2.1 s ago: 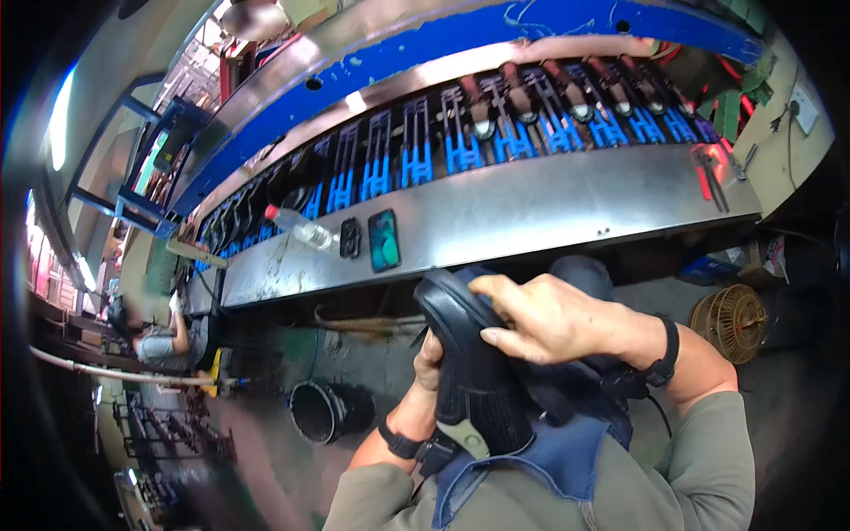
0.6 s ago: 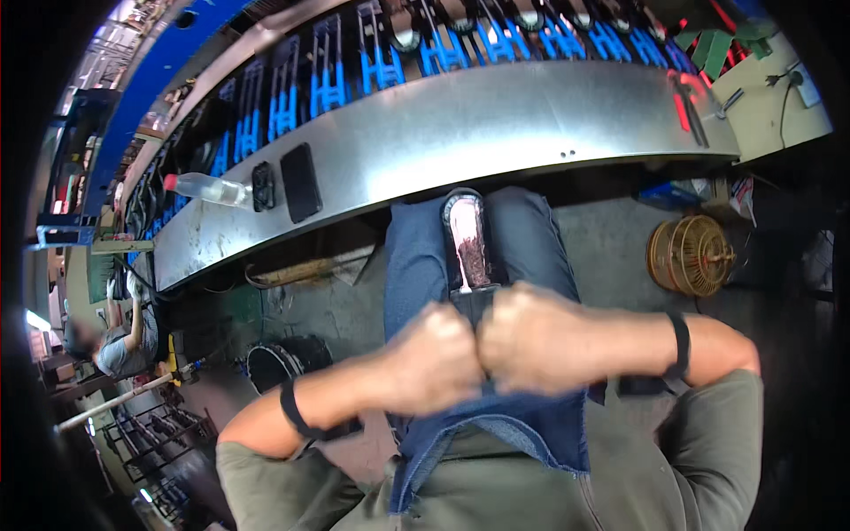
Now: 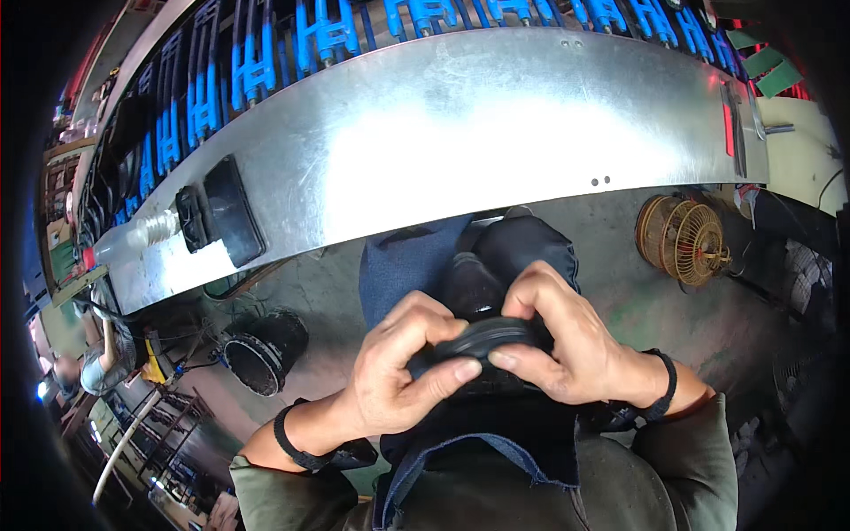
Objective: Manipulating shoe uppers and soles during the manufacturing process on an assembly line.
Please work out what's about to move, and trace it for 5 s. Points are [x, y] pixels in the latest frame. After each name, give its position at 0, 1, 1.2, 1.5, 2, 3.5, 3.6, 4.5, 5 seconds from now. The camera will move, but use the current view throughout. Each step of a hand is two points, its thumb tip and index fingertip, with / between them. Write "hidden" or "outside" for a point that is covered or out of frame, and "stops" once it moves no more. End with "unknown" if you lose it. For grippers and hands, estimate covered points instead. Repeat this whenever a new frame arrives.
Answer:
black shoe upper on green last: [471, 292] [483, 480] [454, 431] [501, 409] [459, 245] hidden hidden hidden hidden
black rubber sole: [481, 340] [427, 356] [412, 360] [518, 356] [527, 213] hidden hidden hidden hidden
black shoe upper on green last: hidden hidden hidden hidden hidden [773, 232] [775, 246] outside outside
black rubber sole: hidden hidden hidden hidden hidden outside [680, 121] [395, 441] [464, 520]
left hand: [476, 372]/[464, 341] [339, 510]/[343, 406] [427, 405]/[397, 316] [396, 349]/[453, 314] [474, 262]/[440, 192] [541, 332]/[567, 315] [539, 395]/[557, 388] [276, 405]/[343, 364] outside/[496, 478]
right hand: [494, 366]/[515, 318] [569, 459]/[556, 379] [454, 418]/[458, 348] [605, 443]/[603, 378] [560, 66]/[496, 100] [592, 152]/[625, 118] [595, 149]/[626, 114] [606, 388]/[550, 359] [570, 492]/[499, 431]

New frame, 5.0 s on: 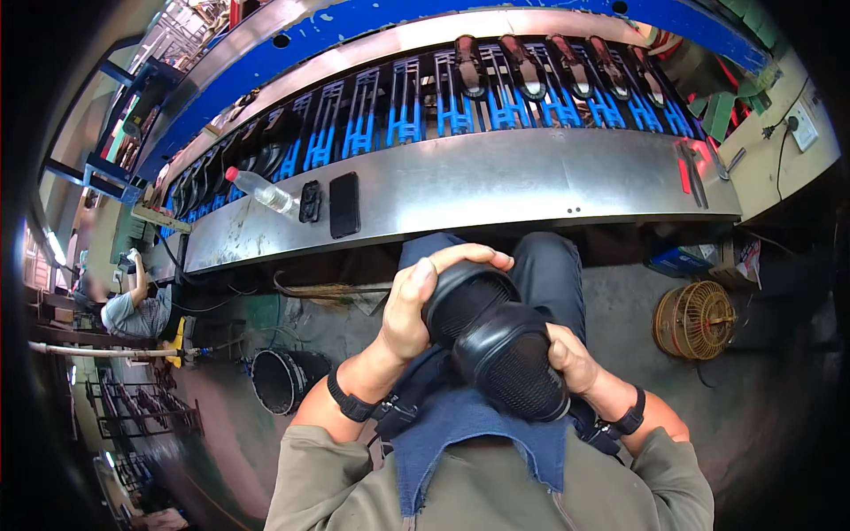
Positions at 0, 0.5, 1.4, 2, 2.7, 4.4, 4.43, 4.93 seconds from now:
black shoe upper on green last: [511, 365] [523, 358] [540, 347] [575, 328] [431, 334] [477, 275] [480, 270] [483, 257]
black rubber sole: [465, 303] [487, 321] [502, 318] [548, 289] [463, 303] [484, 330] [489, 320] [506, 336]
left hand: [417, 257]/[491, 258] [459, 318]/[518, 286] [529, 369]/[491, 267] [526, 347]/[535, 263] [398, 306]/[445, 267] [445, 279]/[464, 277] [436, 274]/[459, 267] [502, 389]/[506, 379]
right hand: [557, 347]/[501, 329] [567, 351]/[505, 334] [566, 350]/[517, 337] [596, 304]/[533, 297] [459, 311]/[437, 241] [478, 310]/[471, 262] [481, 282]/[476, 250] [553, 378]/[553, 360]

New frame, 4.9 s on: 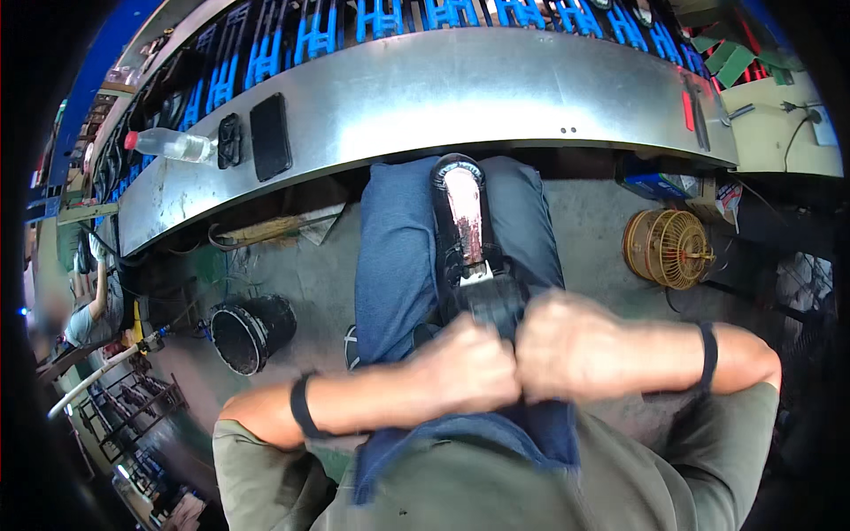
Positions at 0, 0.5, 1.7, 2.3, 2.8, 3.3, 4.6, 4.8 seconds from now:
black shoe upper on green last: [465, 226] [471, 187] [447, 243] [550, 256] [294, 59] hidden [254, 36] [254, 36]
black rubber sole: [489, 305] [481, 209] [426, 118] [558, 222] hidden hidden hidden hidden
black shoe upper on green last: outside outside outside outside outside outside [591, 376] [578, 347]
black rubber sole: hidden hidden hidden hidden hidden hidden [392, 297] [383, 315]
left hand: [490, 377]/[494, 365] [477, 231]/[463, 210] [410, 179]/[409, 139] [517, 303]/[528, 226] [290, 26]/[265, 32] unknown
right hand: [549, 357]/[548, 335] [497, 230]/[503, 191] [458, 194]/[476, 111] [624, 206]/[581, 206] [373, 2]/outside [546, 122]/[555, 83] [619, 273]/[545, 258] [616, 253]/[544, 255]

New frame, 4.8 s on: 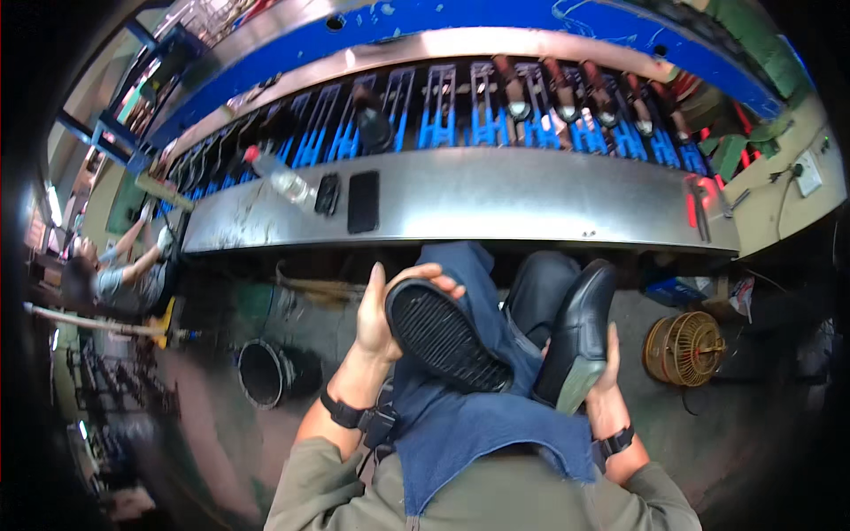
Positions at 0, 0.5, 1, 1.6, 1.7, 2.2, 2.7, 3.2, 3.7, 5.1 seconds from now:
black shoe upper on green last: [576, 335] [525, 391] [537, 371] [546, 364] [547, 362] [583, 330] [571, 323] [445, 347] [460, 357] [508, 289]
black rubber sole: [445, 337] [487, 338] [507, 335] [501, 349] [506, 341] [542, 303] [539, 305] [468, 304] [502, 342] [506, 356]
left hand: [377, 265]/[438, 267] [457, 291]/[503, 304] [499, 312]/[526, 314] [503, 324]/[526, 317] [512, 348]/[511, 296] [551, 364]/[547, 275] [538, 362]/[532, 261] [408, 314]/[459, 279] [459, 302]/[436, 241] [478, 423]/[489, 419]
right hand: [618, 324]/[563, 325] [550, 367]/[512, 374] [558, 356]/[520, 369] [560, 359]/[519, 371] [561, 357]/[520, 368] [593, 312]/[546, 304] [598, 309]/[553, 294] [464, 334]/[467, 269] [492, 307]/[468, 261] [528, 421]/[530, 414]

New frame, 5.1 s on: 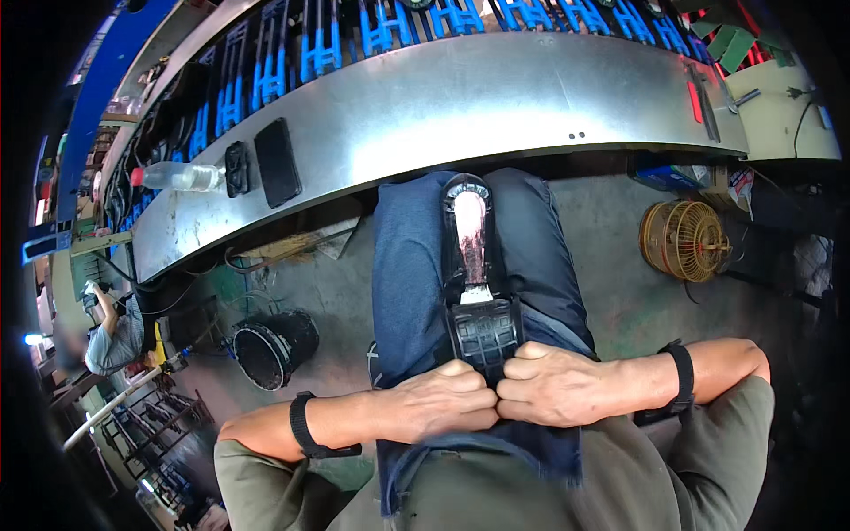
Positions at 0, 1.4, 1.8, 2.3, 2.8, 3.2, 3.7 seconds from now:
black shoe upper on green last: [470, 246] [462, 365] [421, 315] [534, 239] [302, 62] [268, 46] hidden
black rubber sole: [485, 335] [484, 356] [443, 203] [561, 188] hidden hidden hidden
black shoe upper on green last: outside outside outside outside [403, 4] [480, 26] [559, 78]
left hand: [466, 428]/[477, 422] [447, 322]/[466, 201] [388, 244]/[434, 195] [524, 298]/[502, 221] [298, 39]/[281, 45] [331, 66]/[317, 37] unknown
right hand: [525, 413]/[526, 408] [545, 351]/[464, 284] [439, 286]/[460, 173] [595, 189]/[572, 168] outside [535, 44]/[521, 46] [564, 143]/[587, 112]

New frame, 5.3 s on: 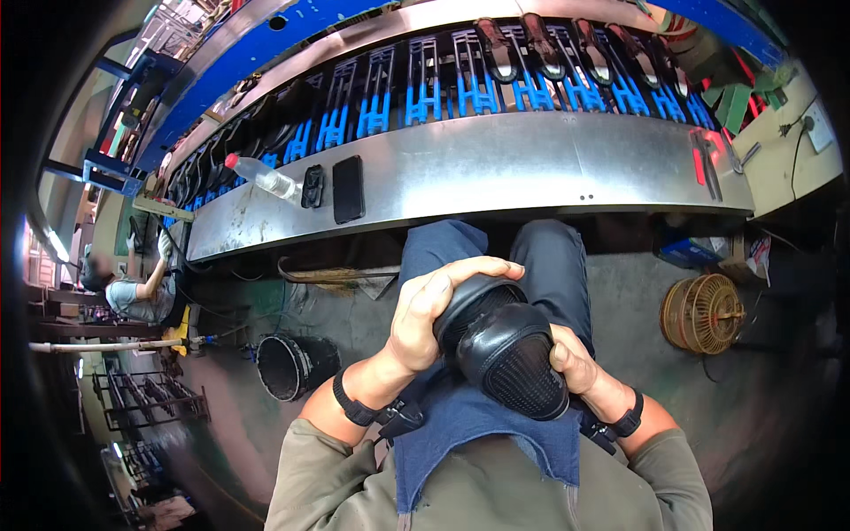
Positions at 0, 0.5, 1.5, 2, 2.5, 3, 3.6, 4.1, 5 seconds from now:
black shoe upper on green last: [513, 361] [546, 350] [572, 327] [586, 314] [410, 309] [443, 342] [467, 309] [476, 239] [485, 167]
black rubber sole: [467, 305] [480, 320] [511, 300] [551, 273] [460, 271] [492, 305] [508, 279] [507, 292] [506, 234]
left hand: [434, 277]/[504, 271] [463, 306]/[521, 280] [540, 359]/[505, 260] [532, 327]/[545, 254] [396, 269]/[432, 239] [453, 291]/[414, 214] [441, 237]/[485, 242] [475, 211]/[496, 212] [503, 258]/[494, 237]
right hand: [556, 351]/[501, 327] [568, 347]/[506, 328] [582, 323]/[525, 315] [601, 297]/[529, 298] [488, 338]/[498, 308] [476, 301]/[461, 240] [517, 379]/[482, 355] [516, 204]/[501, 214] [514, 254]/[524, 226]

